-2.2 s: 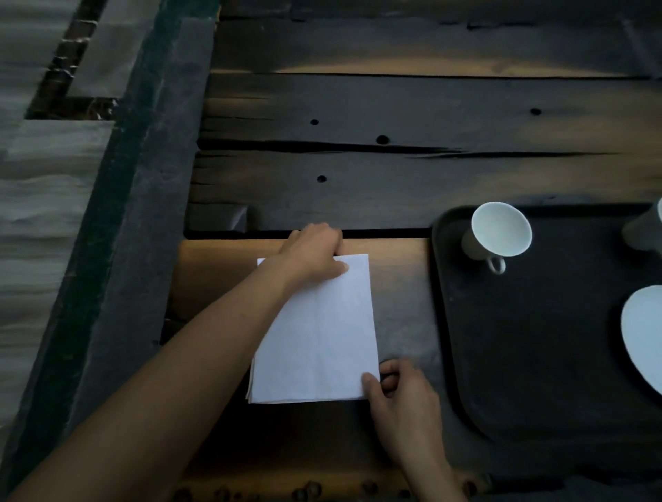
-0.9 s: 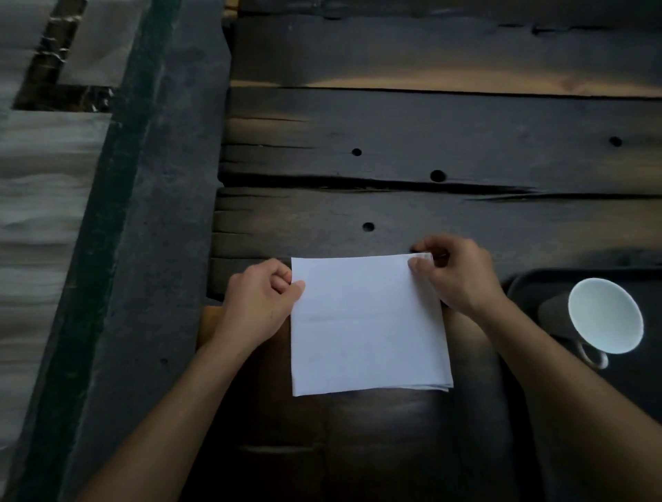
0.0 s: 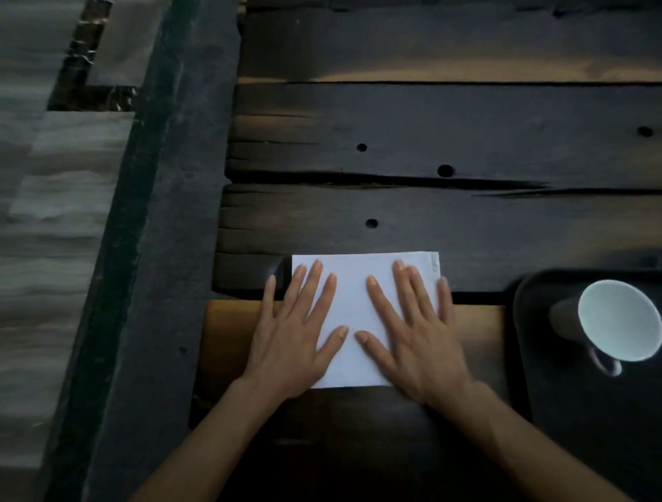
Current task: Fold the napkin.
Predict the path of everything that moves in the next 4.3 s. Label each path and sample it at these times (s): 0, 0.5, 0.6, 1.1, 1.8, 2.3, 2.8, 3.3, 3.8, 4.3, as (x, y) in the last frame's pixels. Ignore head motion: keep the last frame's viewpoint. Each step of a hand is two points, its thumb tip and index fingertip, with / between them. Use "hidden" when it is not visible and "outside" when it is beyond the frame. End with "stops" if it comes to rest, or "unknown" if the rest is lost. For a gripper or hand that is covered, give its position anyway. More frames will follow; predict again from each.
white cloth napkin: (366, 320) (365, 320) (366, 320) (368, 305) (369, 338) (368, 338) stops
left hand: (342, 327)/(328, 275) (330, 302)/(318, 258) (324, 285)/(316, 249) (322, 243)/(323, 241) (301, 369)/(310, 355) (303, 372)/(311, 349) (349, 348)/(347, 293) (340, 337)/(321, 286) (328, 326)/(291, 280) (292, 324)/(294, 329)
right hand: (365, 329)/(379, 277) (386, 312)/(398, 265) (402, 289)/(408, 250) (432, 245)/(425, 241) (429, 383)/(421, 370) (430, 391)/(424, 367) (317, 334)/(336, 285) (386, 335)/(406, 289) (410, 331)/(455, 297) (432, 325)/(435, 329)

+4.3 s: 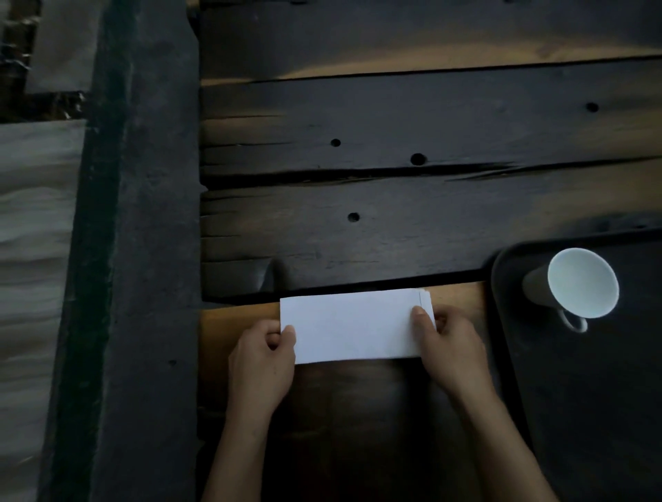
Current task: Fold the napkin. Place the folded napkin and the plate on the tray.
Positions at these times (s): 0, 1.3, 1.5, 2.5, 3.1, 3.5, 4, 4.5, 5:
white cloth napkin: (357, 326) (605, 406) (632, 417) (620, 412) stops
white teacup: (575, 285) (575, 285) (575, 285) (575, 285) (575, 285) (575, 285) (577, 285) (580, 285) (602, 283)
left hand: (286, 323)/(289, 328) (518, 451)/(494, 407) (561, 462)/(537, 424) (570, 449)/(543, 428) (570, 440)/(544, 397) (574, 379)/(544, 357) (559, 300)/(544, 275) (576, 302)/(550, 277) (594, 299)/(566, 274)
right hand: (419, 307)/(422, 311) outside outside outside outside outside/(660, 332) (596, 323)/(603, 235) (597, 324)/(595, 248) (616, 319)/(617, 248)

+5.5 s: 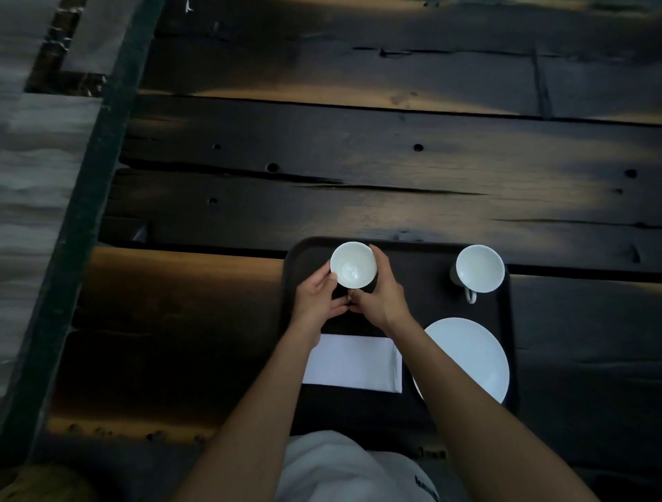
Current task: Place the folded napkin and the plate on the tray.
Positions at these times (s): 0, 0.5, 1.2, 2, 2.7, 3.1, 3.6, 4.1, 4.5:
white teacup: (353, 267) (363, 269) (375, 269) stops
left hand: (336, 274)/(333, 257) (346, 277)/(340, 261) (357, 277)/(350, 263) (357, 276)/(350, 268) (351, 302)/(349, 291) (382, 318)/(384, 314) (453, 291)/(454, 289) (468, 284)/(462, 270) (470, 287)/(460, 272)
right hand: (354, 295)/(368, 246) (366, 296)/(380, 247) (376, 300)/(391, 248) (377, 298)/(394, 248) (377, 312)/(422, 264) (421, 333)/(465, 290) (491, 303)/(531, 266) (484, 302)/(503, 260) (477, 300)/(486, 264)

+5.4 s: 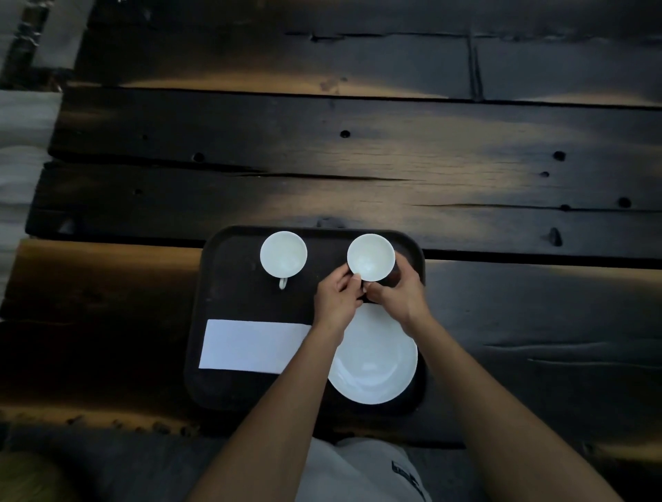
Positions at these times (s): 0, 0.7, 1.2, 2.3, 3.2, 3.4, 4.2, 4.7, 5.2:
white teacup: (370, 259) (355, 262) (342, 263) (336, 262) stops
left hand: (358, 276)/(357, 259) (341, 279)/(339, 262) (328, 279)/(328, 262) (287, 283)/(292, 281) (263, 319)/(253, 300) (242, 342)/(237, 303) (238, 354)/(230, 314) (216, 335)/(221, 318) (220, 322)/(223, 320)
right hand: (367, 289)/(381, 252) (351, 291)/(367, 254) (339, 292)/(355, 255) (325, 288)/(355, 245) (320, 306)/(365, 266) (285, 347)/(305, 305) (251, 357)/(275, 320) (299, 343)/(302, 323) (310, 329)/(311, 323)

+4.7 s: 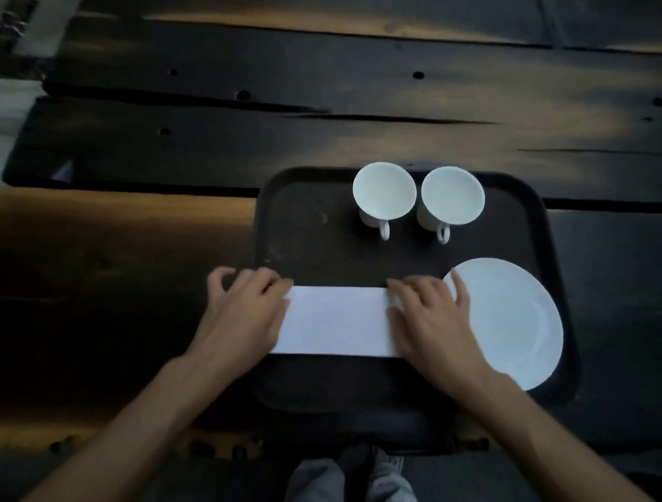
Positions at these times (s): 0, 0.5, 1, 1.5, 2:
white cloth napkin: (339, 321) (350, 320) (350, 321) stops
left hand: (282, 306)/(286, 283) (288, 285)/(293, 282) (278, 352)/(277, 342) (304, 360)/(290, 339) (447, 318)/(435, 330)
right hand: (400, 312)/(399, 286) (414, 292)/(410, 286) (416, 355)/(420, 338) (430, 359)/(429, 339) (543, 317)/(550, 300)

